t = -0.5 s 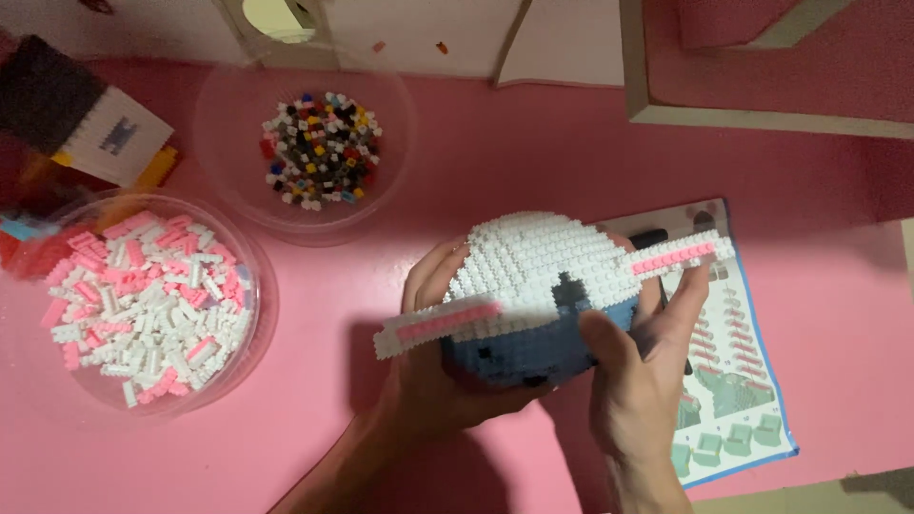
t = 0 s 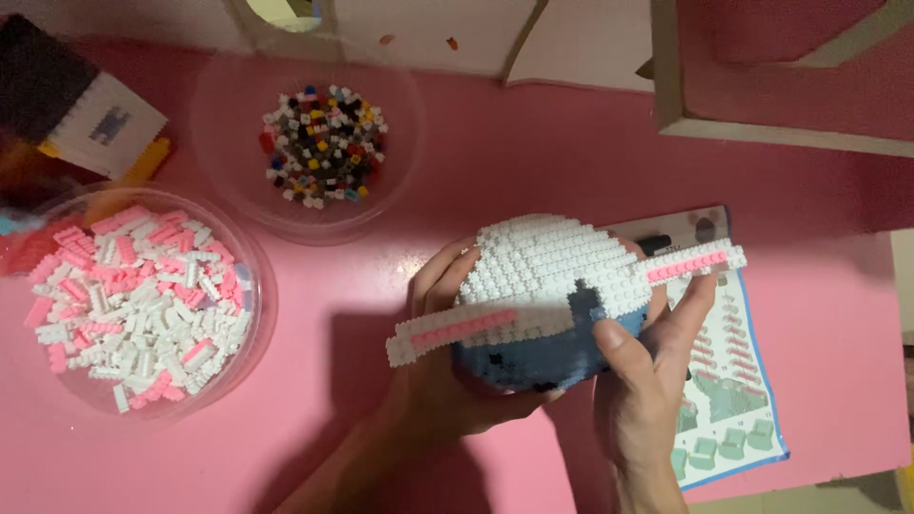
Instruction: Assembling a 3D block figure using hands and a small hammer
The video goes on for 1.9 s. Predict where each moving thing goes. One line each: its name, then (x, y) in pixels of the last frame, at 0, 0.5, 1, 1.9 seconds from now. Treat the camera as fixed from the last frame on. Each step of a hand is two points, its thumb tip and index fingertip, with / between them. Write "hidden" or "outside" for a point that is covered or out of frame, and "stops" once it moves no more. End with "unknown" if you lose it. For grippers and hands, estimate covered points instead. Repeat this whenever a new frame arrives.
white and blue block figure with pink ears: (551, 301) (546, 293) (551, 314) (541, 284)
left hand: (564, 387)/(493, 275) (547, 380)/(467, 254) (565, 410)/(506, 257) (553, 345)/(482, 266)
right hand: (607, 329)/(703, 251) (595, 324)/(688, 233) (614, 333)/(707, 262) (592, 313)/(661, 233)

